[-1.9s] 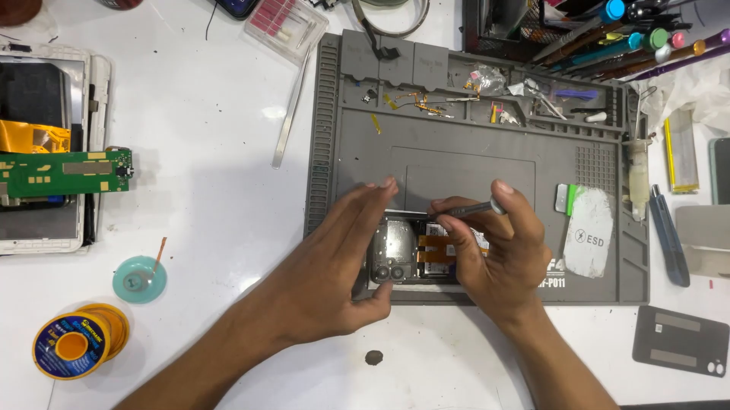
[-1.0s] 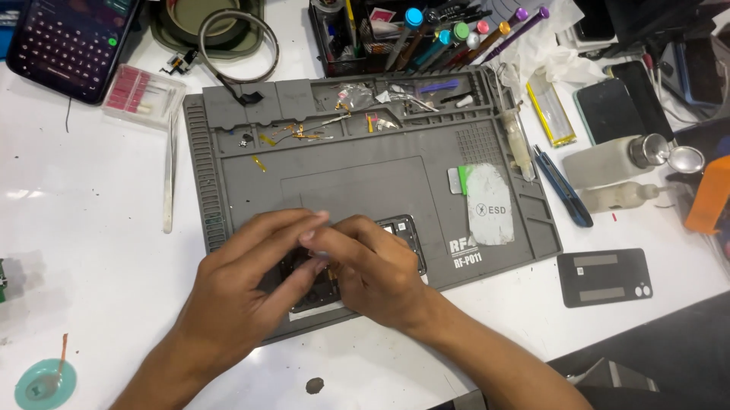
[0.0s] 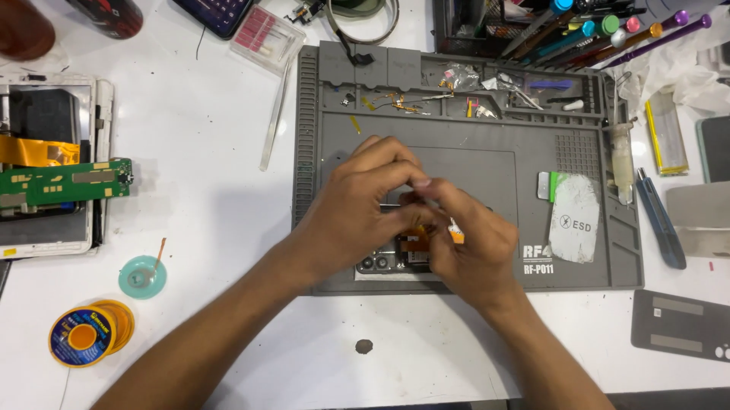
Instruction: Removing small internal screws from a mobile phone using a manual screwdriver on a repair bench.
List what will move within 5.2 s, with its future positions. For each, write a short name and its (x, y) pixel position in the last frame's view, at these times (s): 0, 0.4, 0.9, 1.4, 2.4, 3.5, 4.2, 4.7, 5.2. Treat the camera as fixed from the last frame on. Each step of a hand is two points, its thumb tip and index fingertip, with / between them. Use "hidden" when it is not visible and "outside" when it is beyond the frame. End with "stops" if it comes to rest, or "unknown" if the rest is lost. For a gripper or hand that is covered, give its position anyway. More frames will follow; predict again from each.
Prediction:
gray precision screwdriver: (420, 198) (429, 194) (424, 196) (427, 197) (404, 201) (374, 209) (385, 198) (371, 192) (384, 187)
left hand: (437, 206)/(422, 197) (433, 201)/(429, 196) (429, 206)/(429, 202) (387, 218)/(388, 218) (365, 156)/(373, 153) (364, 208)/(360, 221) (390, 204)/(371, 204) (393, 205)/(362, 203) (381, 198)/(391, 189)
right hand: (451, 213)/(430, 188) (432, 202)/(433, 180) (421, 212)/(423, 180) (424, 206)/(444, 167) (403, 211)/(426, 174) (365, 222)/(371, 197) (396, 205)/(390, 184) (401, 209)/(377, 181) (389, 198)/(380, 165)

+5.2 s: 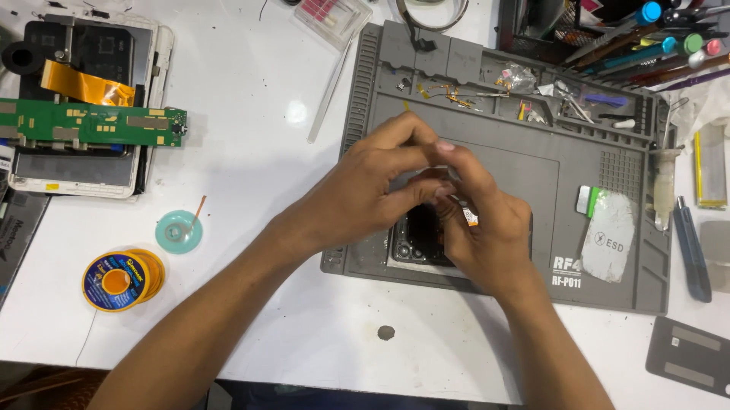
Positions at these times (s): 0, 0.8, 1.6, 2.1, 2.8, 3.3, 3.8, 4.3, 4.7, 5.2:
gray precision screwdriver: (447, 174) (435, 190) (453, 203) hidden hidden (450, 217) hidden hidden hidden (436, 204)
left hand: (448, 185)/(457, 177) (404, 209)/(405, 201) (397, 176)/(399, 174) (423, 134)/(439, 126) (430, 210)/(437, 214) (453, 226)/(439, 209) (460, 215)/(411, 201) (443, 201)/(411, 198) (452, 212)/(422, 205) (445, 225)/(433, 192)
right hand: (445, 188)/(447, 152) (436, 197)/(440, 174) (436, 213)/(474, 168) (422, 222)/(424, 198) (418, 227)/(429, 201) (436, 228)/(445, 204) (451, 213)/(441, 193) (450, 218)/(437, 190) (435, 211)/(436, 197) (450, 218)/(446, 190)

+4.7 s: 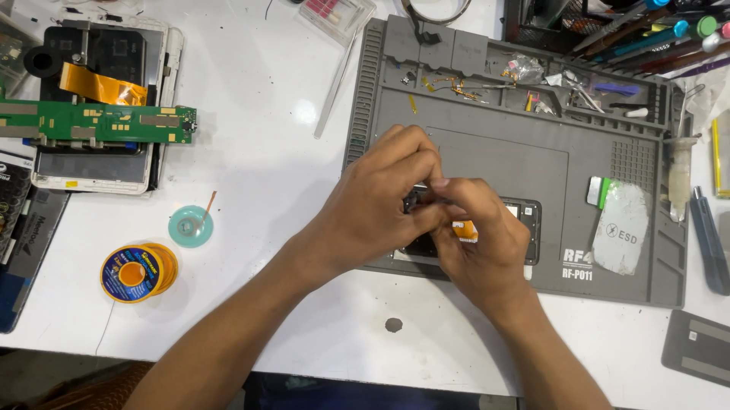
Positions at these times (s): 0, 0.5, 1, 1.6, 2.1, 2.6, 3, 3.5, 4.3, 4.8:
gray precision screwdriver: hidden (442, 196) (478, 199) (449, 195) (436, 197) (423, 199) (413, 201) (417, 199) (424, 197) (435, 189)
left hand: (459, 203)/(429, 196) (452, 216)/(439, 183) (410, 202)/(401, 206) (387, 167)/(391, 159) (436, 134)/(446, 129) (418, 261)/(425, 179) (411, 263)/(428, 161) (426, 201)/(430, 194) (430, 215)/(436, 202) (430, 207)/(431, 202)
right hand: (442, 204)/(443, 188) (457, 210)/(453, 182) (470, 206)/(524, 174) (445, 200)/(469, 166) (420, 210)/(418, 185) (418, 197)/(412, 172) (410, 203)/(407, 183) (435, 187)/(423, 174) (421, 199)/(408, 178) (435, 192)/(429, 160)

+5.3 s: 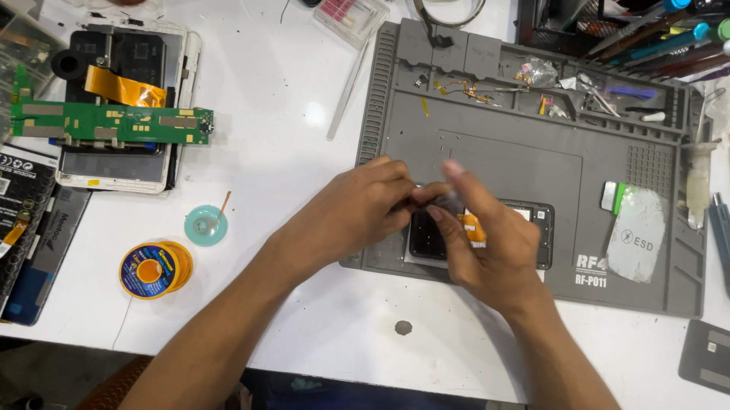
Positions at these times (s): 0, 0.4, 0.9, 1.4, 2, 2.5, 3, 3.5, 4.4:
gray precision screwdriver: (441, 200) (513, 212) (493, 225) (497, 226) hidden hidden hidden (511, 221) (504, 228)
left hand: (401, 209)/(408, 200) (413, 199)/(403, 206) (427, 202)/(422, 201) (449, 128)/(464, 128) (499, 233)/(518, 219) (500, 229)/(494, 231) (489, 222)/(492, 222) (496, 220)/(495, 221) (453, 225)/(446, 225)
right hand: (439, 205)/(451, 171) (505, 220)/(562, 174) (479, 229)/(506, 208) (484, 227)/(507, 207) (477, 235)/(500, 212) (483, 236)/(511, 219) (490, 232)/(503, 209) (491, 230)/(512, 194) (486, 231)/(507, 214)

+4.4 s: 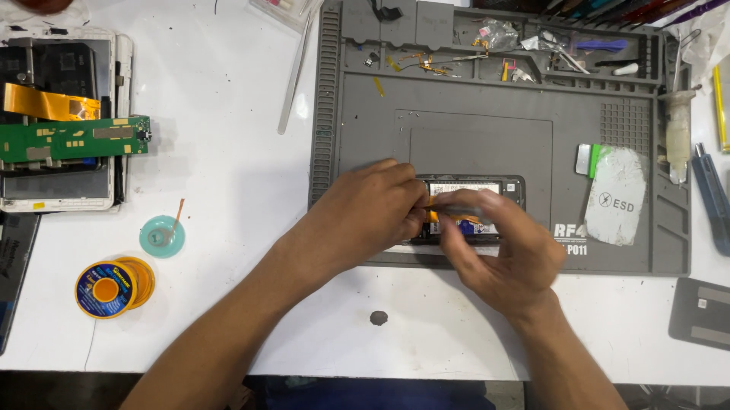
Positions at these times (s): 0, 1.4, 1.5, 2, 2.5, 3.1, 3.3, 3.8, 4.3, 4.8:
gray precision screwdriver: (459, 210) (441, 246) (447, 238) (457, 237) hidden hidden hidden hidden hidden hidden
left hand: (416, 210)/(410, 210) (397, 116)/(415, 117) (385, 118)/(416, 116) (438, 242)/(454, 228) (444, 249)/(446, 244) (454, 245)/(459, 227) (455, 239)/(452, 229) (450, 235)/(463, 230) (461, 240)/(454, 229) (449, 233)/(440, 238)
right hand: (443, 214)/(459, 195) (429, 246)/(445, 236) (434, 245)/(451, 221) (447, 243)/(473, 226) (443, 249)/(449, 246) (442, 244)/(443, 247) (444, 243)/(445, 229) (430, 242)/(455, 222) (455, 242)/(455, 227) (454, 240)/(448, 233)

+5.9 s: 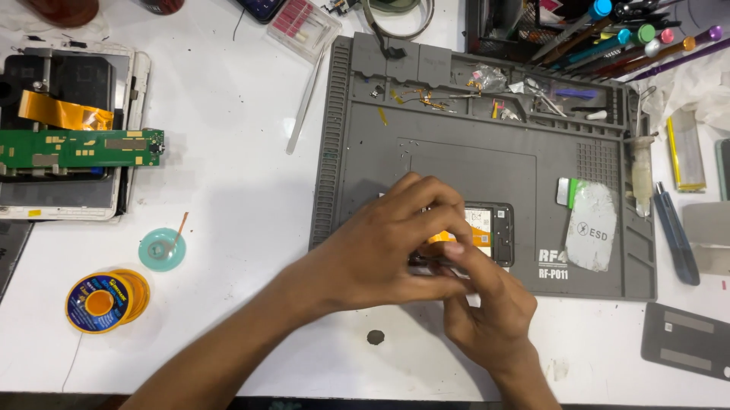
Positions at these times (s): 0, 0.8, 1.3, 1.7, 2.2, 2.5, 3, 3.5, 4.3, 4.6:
gray precision screwdriver: (454, 269) (541, 271) (464, 264) (449, 271) (451, 266) (448, 265) (420, 274) hidden hidden hidden
left hand: (462, 279)/(462, 244) (412, 244)/(405, 252) (379, 195)/(385, 189) (399, 176)/(410, 173) (390, 157)/(420, 154) (404, 278)/(421, 236) (409, 277)/(413, 257) (434, 264)/(437, 273) (442, 279)/(456, 267) (456, 255)/(424, 259)
right hand: (461, 270)/(454, 249) (520, 259)/(620, 259) (440, 267)/(481, 243) (428, 269)/(456, 265) (425, 269)/(464, 259) (425, 264)/(461, 255) (425, 271)/(432, 274) (440, 268)/(446, 268) (439, 277)/(431, 273) (434, 269)/(434, 271)

